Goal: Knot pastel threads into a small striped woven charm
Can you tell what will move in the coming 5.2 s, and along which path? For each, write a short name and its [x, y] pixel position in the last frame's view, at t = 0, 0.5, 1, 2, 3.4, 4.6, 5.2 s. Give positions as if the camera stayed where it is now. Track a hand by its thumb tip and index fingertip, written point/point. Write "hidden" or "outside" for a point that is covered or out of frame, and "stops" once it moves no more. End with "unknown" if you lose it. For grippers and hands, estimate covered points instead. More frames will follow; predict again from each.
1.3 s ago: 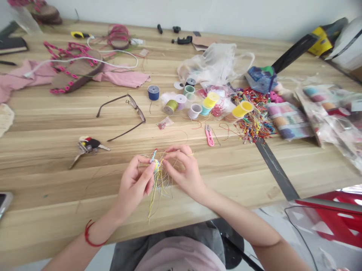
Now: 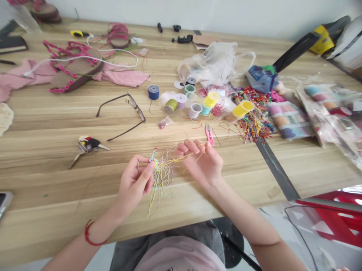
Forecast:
right hand: [205, 140]/[201, 155] [157, 174]/[156, 166] [161, 172]/[159, 171] [159, 175]/[157, 177] [167, 164]/[159, 164] [169, 169]/[162, 174] [172, 171]/[161, 176]

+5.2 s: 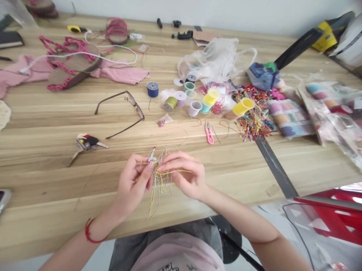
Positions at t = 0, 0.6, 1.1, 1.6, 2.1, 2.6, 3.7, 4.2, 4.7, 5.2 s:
left hand: [155, 163]/[150, 166] [154, 164]/[150, 166] [154, 163]/[150, 166] [154, 164]/[150, 166] [154, 164]/[150, 166] [155, 164]/[150, 167] [154, 163]/[150, 164] [155, 163]/[151, 164] [153, 162]/[150, 164] [146, 156]/[145, 161]
right hand: [171, 169]/[159, 173] [163, 163]/[162, 162] [169, 153]/[164, 152] [166, 155]/[166, 154] [169, 153]/[177, 170] [165, 161]/[165, 162] [155, 169]/[158, 169] [155, 169]/[159, 168] [158, 168]/[159, 169] [159, 168]/[159, 168]

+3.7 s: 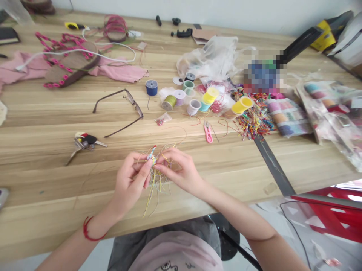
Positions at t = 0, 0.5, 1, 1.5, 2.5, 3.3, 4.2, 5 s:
pastel woven charm with loose threads: [153, 162] [153, 162] [152, 161] [148, 159] [144, 157] [151, 161] [137, 152] [155, 161]
left hand: [153, 162]/[149, 162] [153, 162]/[150, 162] [152, 160]/[148, 163] [145, 154]/[144, 160] [142, 151]/[140, 158] [151, 158]/[147, 162] [137, 146]/[135, 157] [155, 158]/[152, 164]
right hand: [154, 168]/[157, 168] [154, 167]/[158, 167] [156, 167]/[157, 168] [157, 166]/[157, 166] [160, 166]/[161, 167] [156, 166]/[156, 167] [164, 164]/[162, 171] [154, 165]/[159, 168]

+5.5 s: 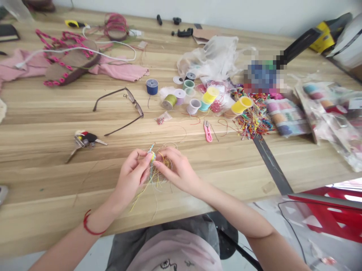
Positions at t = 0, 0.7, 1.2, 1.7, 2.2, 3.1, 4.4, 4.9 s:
right hand: [154, 164]/[156, 164] [155, 164]/[157, 167] [160, 161]/[160, 164] [158, 164]/[159, 170] [157, 163]/[158, 169] [171, 164]/[172, 167] [157, 167]/[158, 163] [159, 166]/[162, 164]

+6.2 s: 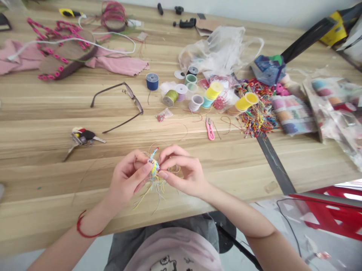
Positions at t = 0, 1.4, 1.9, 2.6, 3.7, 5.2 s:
pastel woven charm with loose threads: [154, 167] [152, 164] [150, 157] [154, 159] [152, 158] [146, 153]
left hand: [150, 164]/[147, 169] [148, 157]/[147, 167] [149, 152]/[146, 159] [157, 155]/[152, 160] [154, 152]/[150, 158] [145, 147]/[143, 157]
right hand: [158, 175]/[159, 176] [163, 181]/[163, 181] [260, 168]/[250, 175] [160, 167]/[154, 167] [161, 171]/[152, 169] [156, 181]/[156, 183]

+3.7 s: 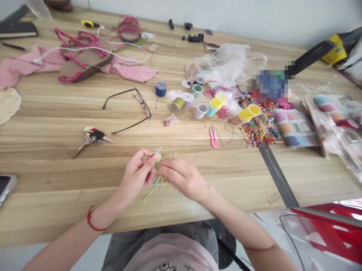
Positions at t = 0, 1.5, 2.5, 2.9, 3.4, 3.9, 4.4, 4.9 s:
left hand: [160, 155]/[155, 160] [152, 149]/[149, 159] [153, 150]/[149, 159] [156, 153]/[153, 161] [158, 154]/[155, 160] stops
right hand: [166, 173]/[157, 171] [161, 183]/[162, 185] [191, 142]/[185, 155] [167, 168]/[167, 170] [166, 164]/[165, 165] [167, 164]/[166, 165] [168, 163]/[167, 165] [165, 163]/[164, 163]

